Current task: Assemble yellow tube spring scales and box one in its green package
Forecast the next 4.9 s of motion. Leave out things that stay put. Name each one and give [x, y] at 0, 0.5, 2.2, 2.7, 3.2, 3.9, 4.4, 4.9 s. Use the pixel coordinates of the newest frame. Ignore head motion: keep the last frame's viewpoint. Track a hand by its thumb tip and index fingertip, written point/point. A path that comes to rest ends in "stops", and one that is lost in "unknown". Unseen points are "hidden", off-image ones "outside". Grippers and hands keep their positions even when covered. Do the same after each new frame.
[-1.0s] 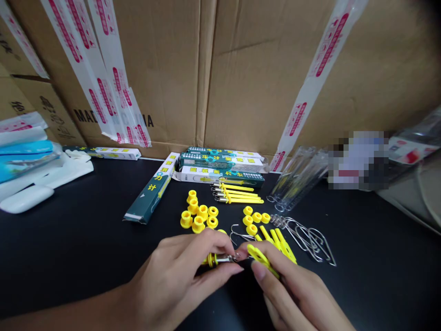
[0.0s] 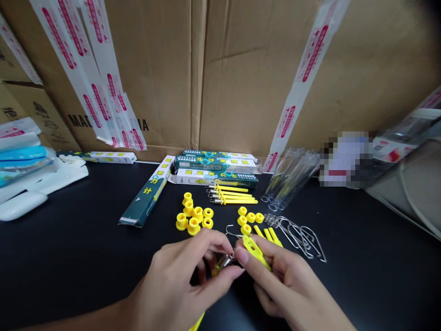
yellow rod with spring and hook: [207, 299] [199, 291] [193, 308] [194, 311] [196, 311] [190, 316] outside [187, 300]
flat yellow slotted stem: [256, 252] [258, 253] hidden hidden hidden [230, 261] [228, 263] [236, 249]
left hand: [226, 260]/[232, 258] [223, 255]/[230, 257] [216, 258]/[222, 259] [216, 259]/[222, 258] [214, 261]/[221, 260] [216, 264]/[197, 260] [213, 264]/[203, 277] [224, 260]/[217, 245]

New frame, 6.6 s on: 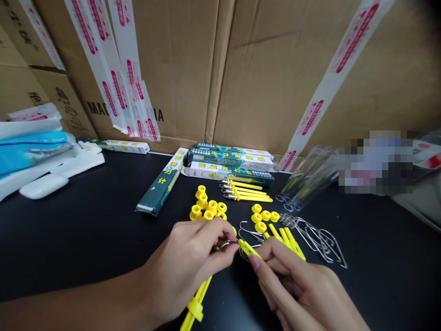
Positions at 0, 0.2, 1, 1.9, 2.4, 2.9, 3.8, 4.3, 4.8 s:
yellow rod with spring and hook: [203, 289] [204, 288] [209, 293] [244, 254] [239, 253] [235, 249] [188, 253] stops
flat yellow slotted stem: hidden hidden [264, 243] [269, 249] [268, 249] [269, 251] [261, 259] stops
left hand: [226, 246]/[232, 246] [227, 247]/[232, 248] [247, 263]/[246, 250] [248, 263]/[254, 255] [248, 255]/[251, 256] [253, 256]/[246, 254] [240, 243]/[237, 248] [240, 244]/[238, 251] [238, 243]/[236, 252]

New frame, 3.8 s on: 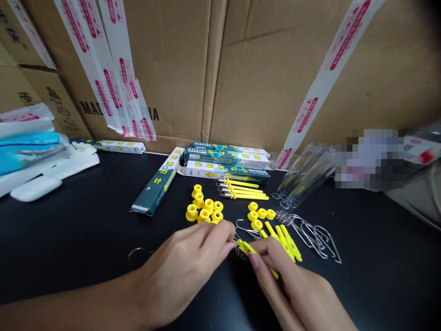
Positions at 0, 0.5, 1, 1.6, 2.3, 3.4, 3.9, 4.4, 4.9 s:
yellow rod with spring and hook: [183, 253] [181, 255] [180, 254] [181, 257] [183, 255] [186, 248] [187, 247] [191, 251] [191, 248]
flat yellow slotted stem: [256, 257] [255, 256] [255, 257] [253, 256] [246, 251] [244, 252] [240, 253] [246, 265] [261, 260]
left hand: [235, 241]/[233, 246] [234, 243]/[233, 249] [233, 241]/[231, 250] [223, 238]/[231, 251] [230, 237]/[229, 253] [232, 247]/[224, 272] [229, 241]/[221, 272] [238, 250]/[222, 271] [234, 246]/[225, 272]
right hand: [250, 258]/[244, 268] [250, 259]/[246, 268] [250, 258]/[245, 269] [250, 258]/[248, 275] [252, 254]/[241, 271] [248, 254]/[249, 281] [259, 263]/[247, 280] [233, 265]/[220, 256] [253, 259]/[236, 254]

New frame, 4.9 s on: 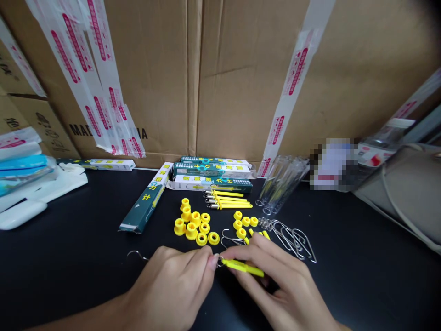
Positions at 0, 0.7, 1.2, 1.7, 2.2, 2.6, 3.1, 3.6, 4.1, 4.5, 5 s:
yellow rod with spring and hook: [178, 262] [189, 264] [192, 260] [210, 254] [233, 245] [231, 253] [240, 240] [228, 248] [197, 281] [178, 264] [172, 264]
flat yellow slotted stem: [243, 268] [244, 256] [253, 246] [262, 238] [282, 218] [290, 212] [303, 203] [288, 212] [251, 269] [243, 269] [226, 269]
left hand: [216, 256]/[211, 283] [227, 264]/[217, 265] [223, 263]/[226, 248] [209, 251]/[223, 241] [215, 260]/[231, 246] [209, 263]/[222, 247] [214, 262]/[222, 222] [207, 258]/[221, 243] [221, 268]/[223, 260] [226, 276]/[218, 276] [207, 253]/[213, 267]
right hand: [236, 267]/[220, 264] [242, 253]/[222, 253] [239, 243]/[242, 253] [250, 238]/[250, 241] [275, 215]/[271, 217] [283, 210]/[279, 211] [293, 199]/[288, 201] [280, 210]/[273, 205] [228, 278]/[232, 276] [231, 277]/[220, 274] [266, 228]/[270, 224]

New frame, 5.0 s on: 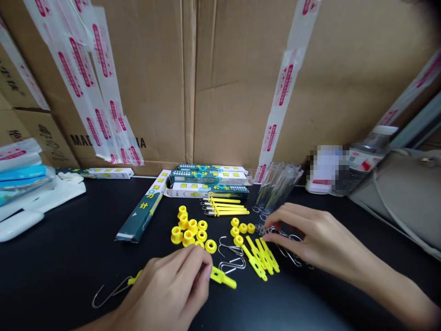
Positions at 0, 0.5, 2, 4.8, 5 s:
yellow rod with spring and hook: [169, 274] [168, 277] [164, 275] [160, 277] [160, 277]
flat yellow slotted stem: [223, 278] [216, 274] [221, 262] [216, 266] [216, 265]
small clear ring nut: hidden [262, 230] [238, 254] [226, 261] [226, 260]
clear plastic tube: hidden hidden hidden [276, 229] [263, 254]
left hand: [203, 261]/[210, 277] [224, 277]/[210, 283] [217, 264]/[206, 280] [207, 271]/[215, 268] [206, 266]/[216, 266]
right hand: [263, 235]/[267, 231] [262, 235]/[268, 231] [237, 258]/[235, 249] [318, 205]/[309, 194] [291, 219]/[285, 205]

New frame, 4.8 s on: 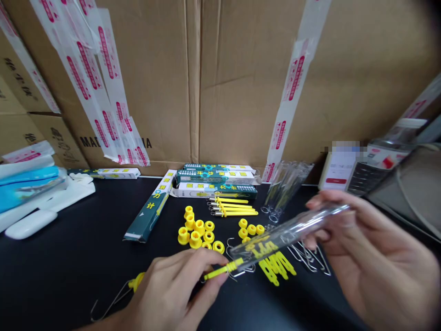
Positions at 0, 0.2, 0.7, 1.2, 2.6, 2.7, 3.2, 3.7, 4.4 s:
yellow rod with spring and hook: [167, 279] [167, 279] [167, 279] [170, 280] [173, 276] [177, 274] [182, 272] [201, 253] [205, 247]
flat yellow slotted stem: [225, 269] [224, 269] [226, 271] [228, 258] [238, 256] [238, 254] [245, 254] [257, 237] [266, 234]
clear plastic tube: [289, 233] [275, 259] [275, 249] [265, 242] [261, 245] [257, 249] [269, 247] [276, 231] [287, 227]
left hand: [215, 274]/[224, 272] [215, 269]/[224, 269] [218, 266]/[217, 269] [196, 275]/[212, 260] [200, 263]/[214, 274] [199, 263]/[217, 256] [213, 260]/[223, 229] [202, 258]/[215, 241] [208, 249]/[215, 237]
right hand: [337, 207]/[326, 195] [306, 222]/[298, 207] [307, 224]/[301, 205] [297, 225]/[289, 210] [287, 235]/[289, 222] [287, 235]/[290, 220] [302, 229]/[309, 218] [309, 219]/[315, 209] [323, 210]/[324, 200]

